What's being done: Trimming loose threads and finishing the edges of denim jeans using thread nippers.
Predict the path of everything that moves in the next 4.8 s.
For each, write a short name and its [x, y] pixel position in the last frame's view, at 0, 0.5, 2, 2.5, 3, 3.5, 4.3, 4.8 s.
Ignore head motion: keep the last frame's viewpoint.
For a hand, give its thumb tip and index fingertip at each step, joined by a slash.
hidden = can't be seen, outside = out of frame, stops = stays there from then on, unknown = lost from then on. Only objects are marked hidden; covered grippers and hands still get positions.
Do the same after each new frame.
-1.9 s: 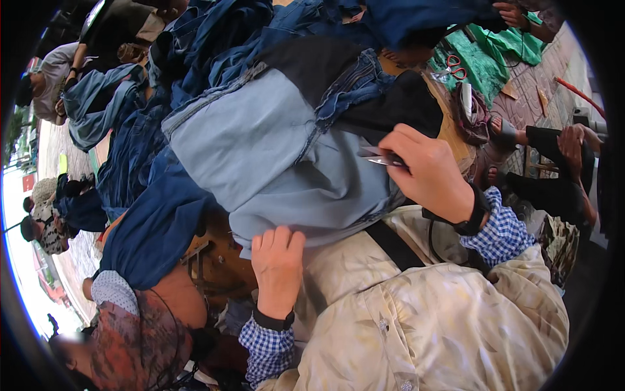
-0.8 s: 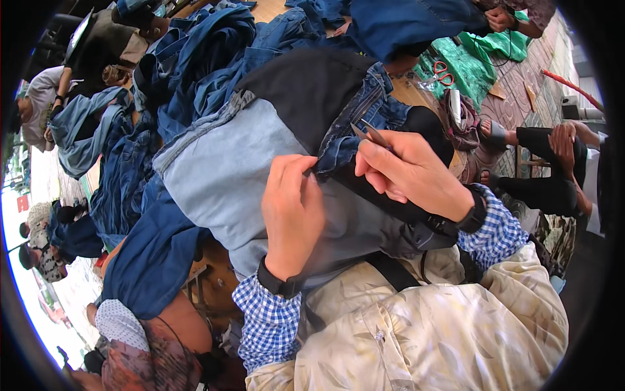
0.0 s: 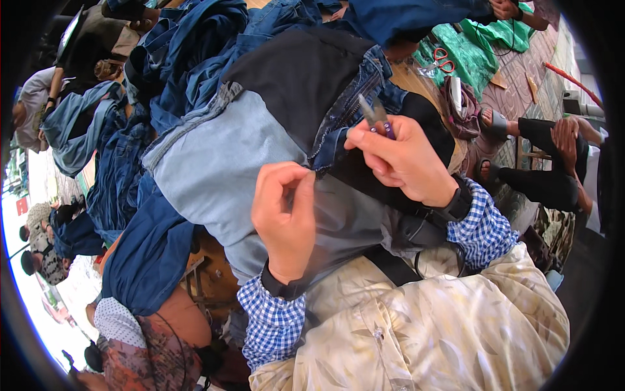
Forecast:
inside-out denim jeans with black lining: [291, 142] [306, 136] [296, 144] [294, 148] [292, 148] [291, 150] [287, 154] [287, 153]
purple thread nippers: [378, 119] [401, 112] hidden [401, 108] [399, 108] [371, 185] [353, 185] [358, 182]
left hand: [307, 176]/[305, 174] [324, 166]/[326, 158] [311, 176]/[312, 173] [313, 181]/[310, 183] [314, 185]/[314, 186] [322, 188]/[318, 190] [320, 190]/[319, 191] [303, 189]/[300, 191]
right hand: [356, 132]/[355, 149] [385, 115]/[372, 136] unknown

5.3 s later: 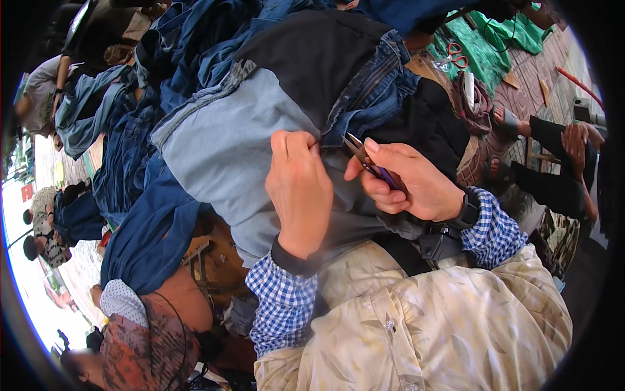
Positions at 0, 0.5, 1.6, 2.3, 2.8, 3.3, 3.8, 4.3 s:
inside-out denim jeans with black lining: [301, 122] [298, 131] [296, 139] stops
purple thread nippers: [373, 164] [368, 172] [358, 187] [353, 179] [366, 180] [364, 181] [345, 181] [353, 184]
left hand: [308, 149]/[308, 143] [308, 163]/[311, 157] [319, 174]/[318, 173] [318, 175]/[319, 174] [309, 151]/[311, 151] [310, 152]/[314, 156] [309, 159]/[313, 160] [301, 163]/[306, 165]
right hand: [370, 140]/[352, 180] [365, 152]/[352, 189] [354, 166]/[349, 200] [346, 162]/[343, 193] [363, 159]/[353, 194] [360, 160]/[348, 196] [338, 159]/[333, 194] [346, 166]/[345, 199]

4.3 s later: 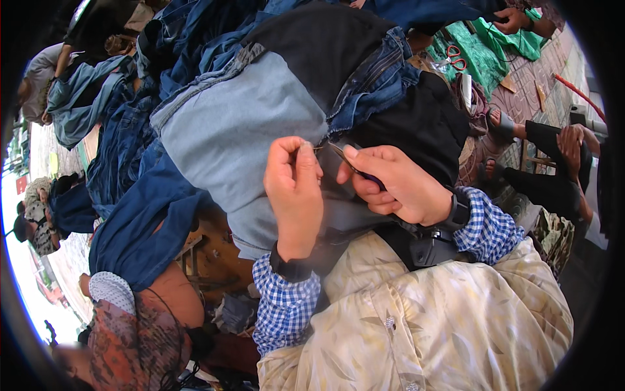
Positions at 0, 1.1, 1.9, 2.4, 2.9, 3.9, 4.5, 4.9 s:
inside-out denim jeans with black lining: [305, 118] [304, 105] [303, 94] [302, 95] [306, 102] [313, 94] [309, 113] [306, 113]
purple thread nippers: [357, 167] [382, 138] [359, 122] [374, 124] [374, 123] [370, 94] [356, 85] [358, 85]
left hand: [306, 145]/[310, 147] [312, 121]/[313, 122] [318, 108]/[323, 115] [320, 107]/[324, 117] [318, 123]/[320, 123] [320, 112]/[319, 114] [312, 142]/[314, 148] [317, 131]/[314, 135]
right hand: [351, 149]/[349, 182] [381, 107]/[360, 144] [359, 122]/[347, 102] [369, 129]/[362, 121] [368, 127]/[361, 120] [356, 105]/[345, 100] [341, 92]/[349, 91] [342, 93]/[354, 94]

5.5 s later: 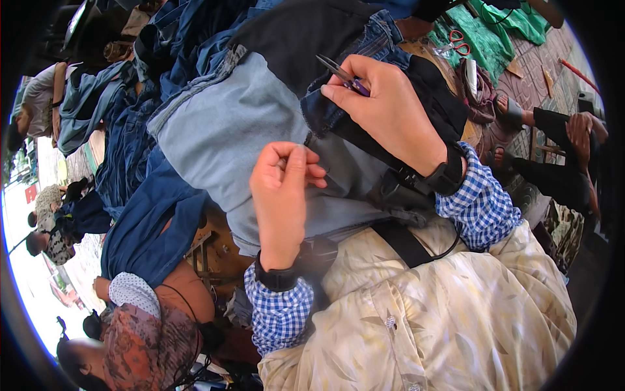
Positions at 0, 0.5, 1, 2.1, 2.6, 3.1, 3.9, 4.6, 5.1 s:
inside-out denim jeans with black lining: [295, 114] [293, 110] [295, 112] [297, 117] [295, 112] [291, 113] [294, 114] [277, 174] [305, 124]
purple thread nippers: [347, 77] [350, 75] [350, 75] [357, 87] [359, 103] [352, 160] [342, 146] [351, 146] [377, 89]
left hand: [298, 142]/[304, 145] [291, 120]/[298, 123] [309, 127]/[310, 123] [301, 143]/[296, 132] [311, 131]/[310, 126] [303, 137]/[305, 138] [300, 141]/[302, 144] [252, 288]/[246, 278] [267, 182]/[258, 169]
right hand: [330, 89]/[343, 90] [331, 89]/[343, 92] [332, 90]/[343, 91] [341, 101]/[340, 97] [352, 113]/[343, 107] [344, 133]/[342, 177] [333, 124]/[331, 160] [346, 116]/[337, 166] [352, 100]/[350, 82]

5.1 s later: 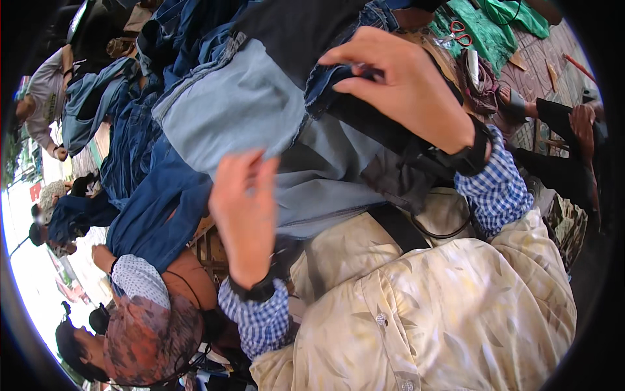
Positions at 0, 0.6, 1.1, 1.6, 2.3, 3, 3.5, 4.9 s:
purple thread nippers: [367, 71] [339, 34] [367, 135] [362, 119] [374, 110] [358, 119] [346, 123] [432, 95]
left hand: [264, 165]/[255, 153] [292, 95]/[300, 113] [283, 110]/[296, 126] [296, 114]/[311, 121] [323, 138]/[321, 109] [315, 131]/[311, 119] [319, 138]/[314, 124] [282, 132]/[279, 126]
right hand: [343, 83]/[340, 65] [344, 52]/[333, 57] [350, 153]/[362, 129] [341, 139]/[347, 142] [362, 133]/[359, 136] [353, 128]/[359, 120] [343, 136]/[362, 126] [415, 98]/[418, 92]

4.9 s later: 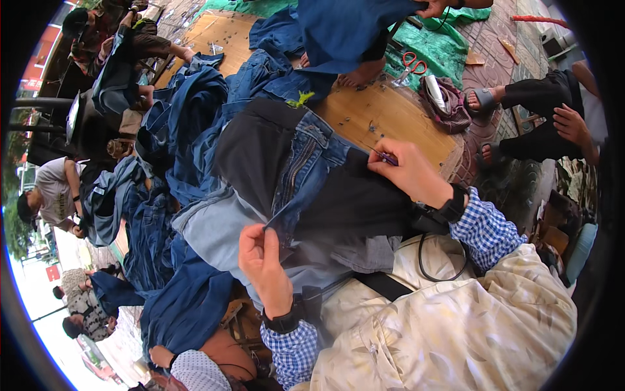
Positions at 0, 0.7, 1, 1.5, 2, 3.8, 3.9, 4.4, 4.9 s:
purple thread nippers: [387, 157] [410, 223] [409, 223] [405, 162] [376, 157] [378, 170] stops
left hand: [270, 231]/[267, 228] [278, 243]/[276, 237] [323, 226]/[320, 222] [316, 221]/[315, 221] [331, 212]/[334, 208] [338, 215]/[338, 213] [338, 215]/[339, 214] [340, 212]/[340, 210] [336, 211]/[337, 209]
right hand: [372, 166]/[375, 158] [400, 244]/[405, 234] [399, 245]/[404, 233] [383, 181]/[391, 177] [363, 190]/[361, 177] [360, 204]/[359, 195] [362, 202]/[359, 193] [362, 196]/[363, 192] [359, 196]/[361, 190]

